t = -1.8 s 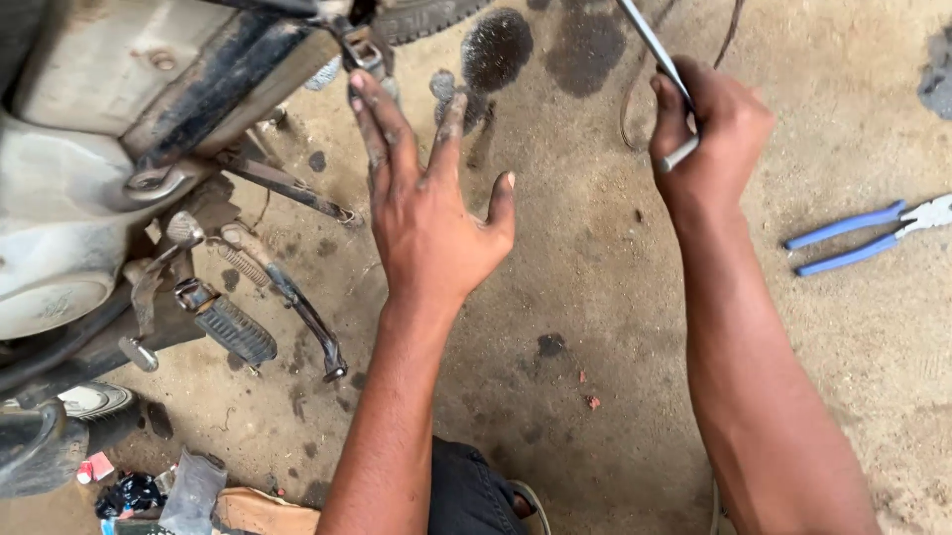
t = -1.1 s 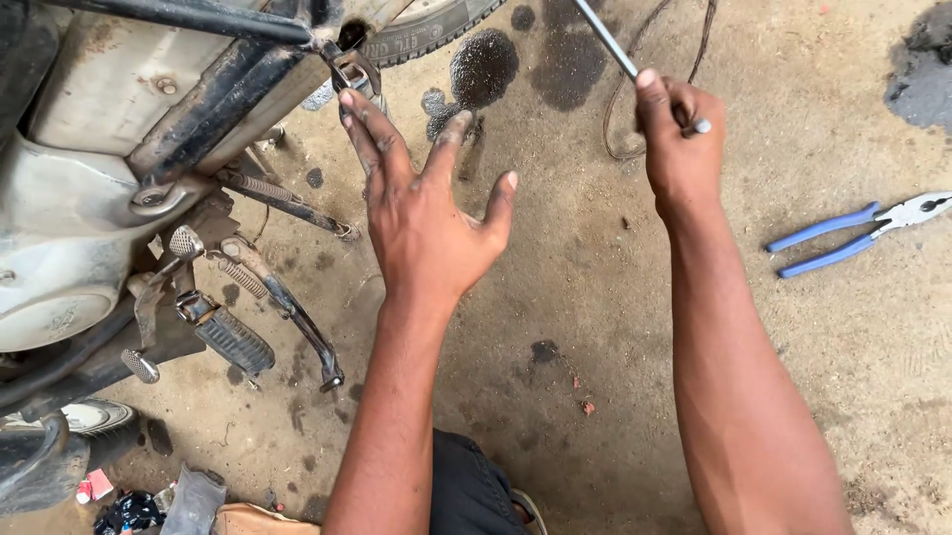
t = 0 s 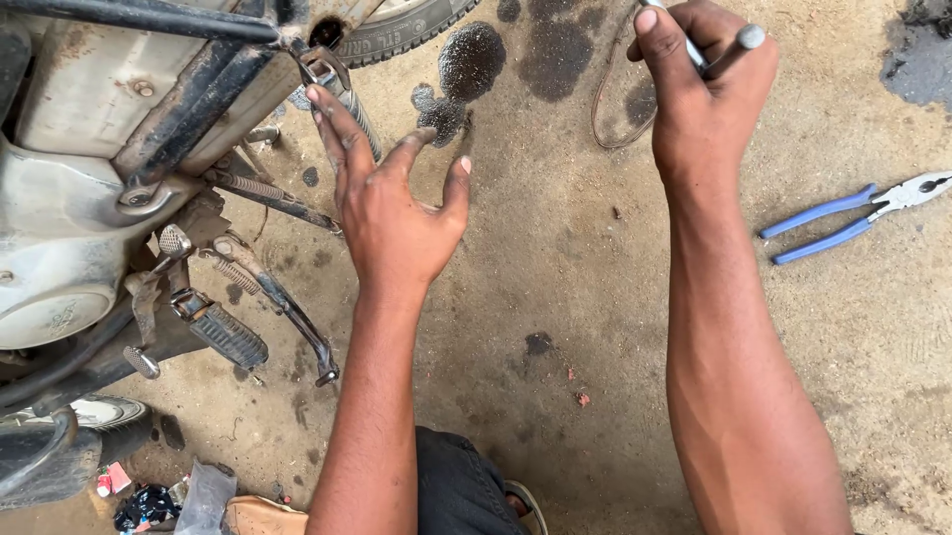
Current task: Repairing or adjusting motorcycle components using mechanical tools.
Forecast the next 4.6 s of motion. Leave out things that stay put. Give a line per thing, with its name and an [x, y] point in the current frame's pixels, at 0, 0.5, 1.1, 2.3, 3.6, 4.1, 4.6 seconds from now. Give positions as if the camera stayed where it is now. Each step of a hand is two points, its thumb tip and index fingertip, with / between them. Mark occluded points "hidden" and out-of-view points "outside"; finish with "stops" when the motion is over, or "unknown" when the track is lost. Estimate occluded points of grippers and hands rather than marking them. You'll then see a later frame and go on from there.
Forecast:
metal T-handle socket wrench: [669, 25] [678, 18] [767, 3] [503, 106] [467, 255] [77, 296] [77, 296]
left hand: [457, 169]/[423, 147] [457, 170]/[426, 153] [468, 179]/[436, 159] [458, 170]/[423, 171] [425, 186]/[391, 152] [302, 251]/[300, 242] [98, 293]/[67, 317]
right hand: [643, 20]/[639, 46] outside/[654, 23] outside/[660, 15] [625, 124]/[613, 155] [583, 261]/[614, 251] [468, 160]/[498, 132] [381, 147]/[392, 144]

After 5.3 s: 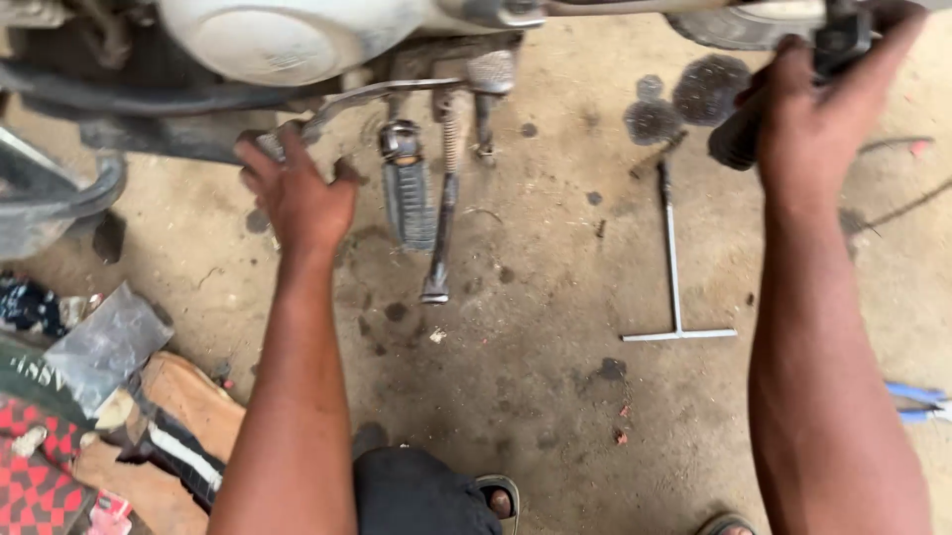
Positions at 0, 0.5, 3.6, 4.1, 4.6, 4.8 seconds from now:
right hand: [802, 85]/[870, 21] [785, 54]/[856, 10] [947, 386]/[927, 342] [711, 407]/[683, 371] [765, 428]/[722, 375] [772, 438]/[731, 388]

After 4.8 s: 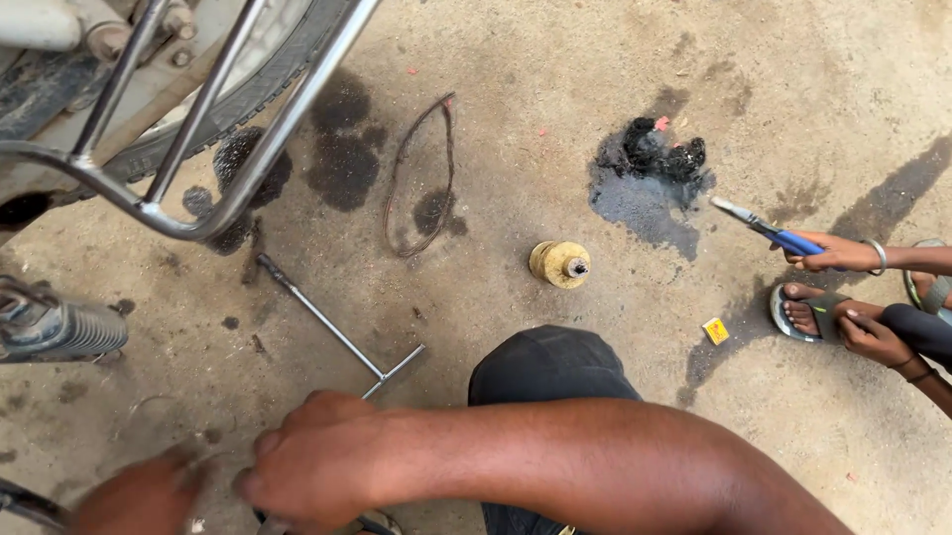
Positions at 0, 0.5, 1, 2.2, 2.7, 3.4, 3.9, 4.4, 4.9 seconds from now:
yellow plastic oil bottle: [559, 263] [559, 263] [564, 283] [260, 371] [265, 374] [267, 354] stops
left hand: [232, 454]/[216, 410] [555, 331]/[530, 257] [560, 311]/[528, 261] [273, 383]/[214, 389] [293, 380]/[221, 386] [367, 397]/[344, 414] [486, 445]/[508, 417] [358, 397]/[338, 394] [315, 420]/[253, 402]
right hand: [300, 534]/[275, 494] [293, 488]/[256, 460] [357, 533]/[330, 495] [257, 498]/[252, 441] [441, 445]/[402, 379] [451, 455]/[426, 393] [458, 457]/[425, 403] [453, 467]/[426, 418] [468, 483]/[421, 427]

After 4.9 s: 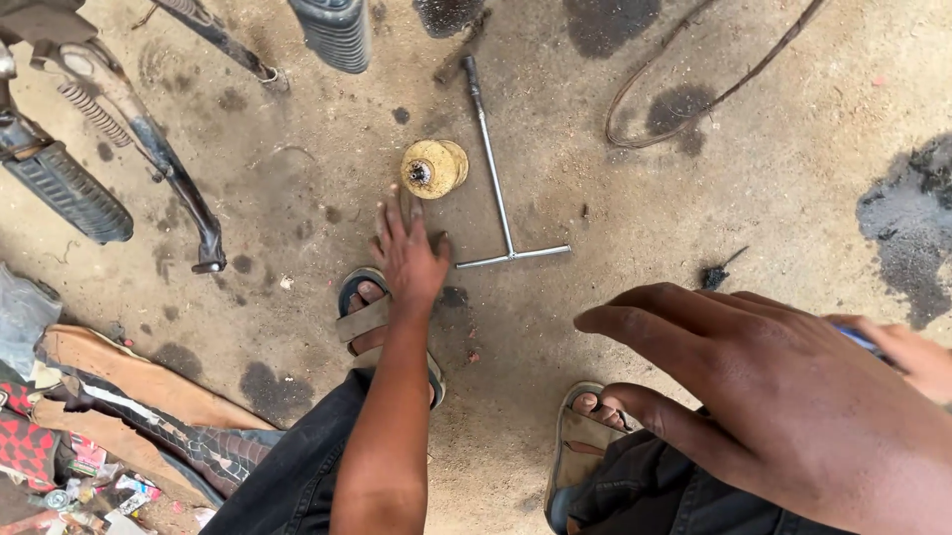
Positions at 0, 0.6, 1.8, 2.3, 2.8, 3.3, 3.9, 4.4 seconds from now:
yellow plastic oil bottle: [434, 168] [423, 179] [388, 111] [396, 92] [399, 89] [396, 71] [382, 31] [383, 26]
left hand: [446, 241]/[410, 194] [462, 196]/[400, 165] [397, 134]/[360, 95] [411, 107]/[378, 72] [411, 98]/[381, 68] [407, 86]/[379, 61] [381, 49]/[378, 39] [380, 32]/[362, 20]

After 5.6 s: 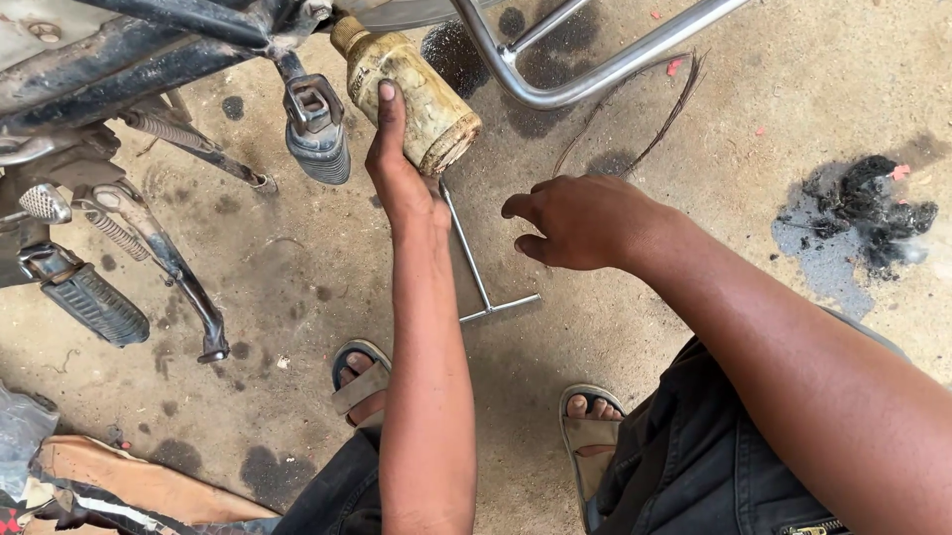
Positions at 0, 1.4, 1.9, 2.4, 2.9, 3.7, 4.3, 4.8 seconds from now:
metal T-handle socket wrench: [457, 227] [457, 227] [457, 227] [457, 227] [457, 227] [457, 227] [457, 227] [435, 194]
yellow plastic oil bottle: [409, 98] [411, 79] [393, 103] [407, 179] [351, 226] [340, 200] stops
left hand: [391, 100]/[402, 94] [398, 99]/[416, 88] [380, 117]/[393, 105] [442, 204]/[408, 183] [390, 238]/[334, 225] [361, 233]/[285, 221] [326, 97]/[304, 85] [315, 87]/[292, 74]
right hand: [519, 246]/[507, 209] [430, 61]/[436, 45] unknown

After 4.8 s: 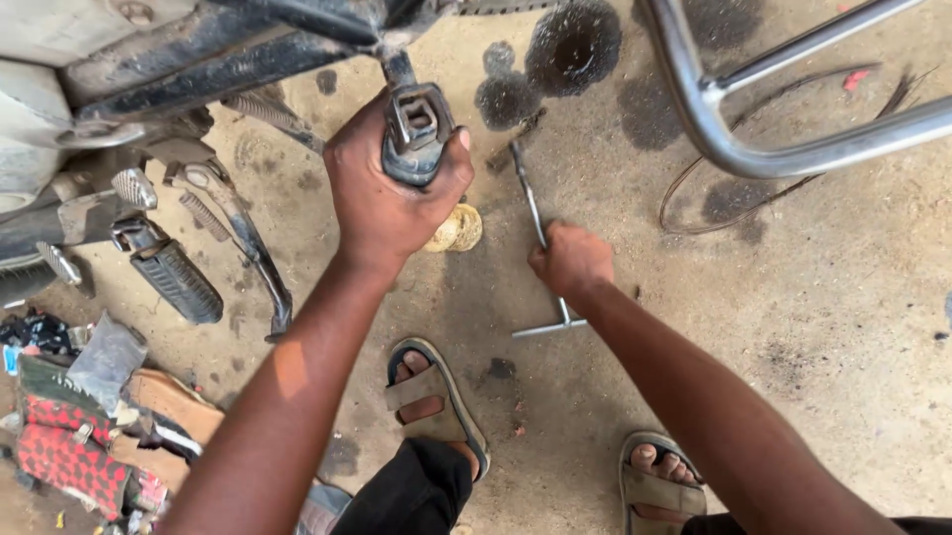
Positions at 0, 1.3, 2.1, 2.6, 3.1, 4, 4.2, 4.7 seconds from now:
metal T-handle socket wrench: [540, 232] [540, 94] [541, 95] stops
left hand: [460, 138]/[439, 123] [467, 157]/[442, 125] [467, 147]/[440, 120] [464, 144]/[435, 116] stops
right hand: [538, 249]/[553, 251] [562, 85]/[560, 100] [561, 94]/[560, 109] stops

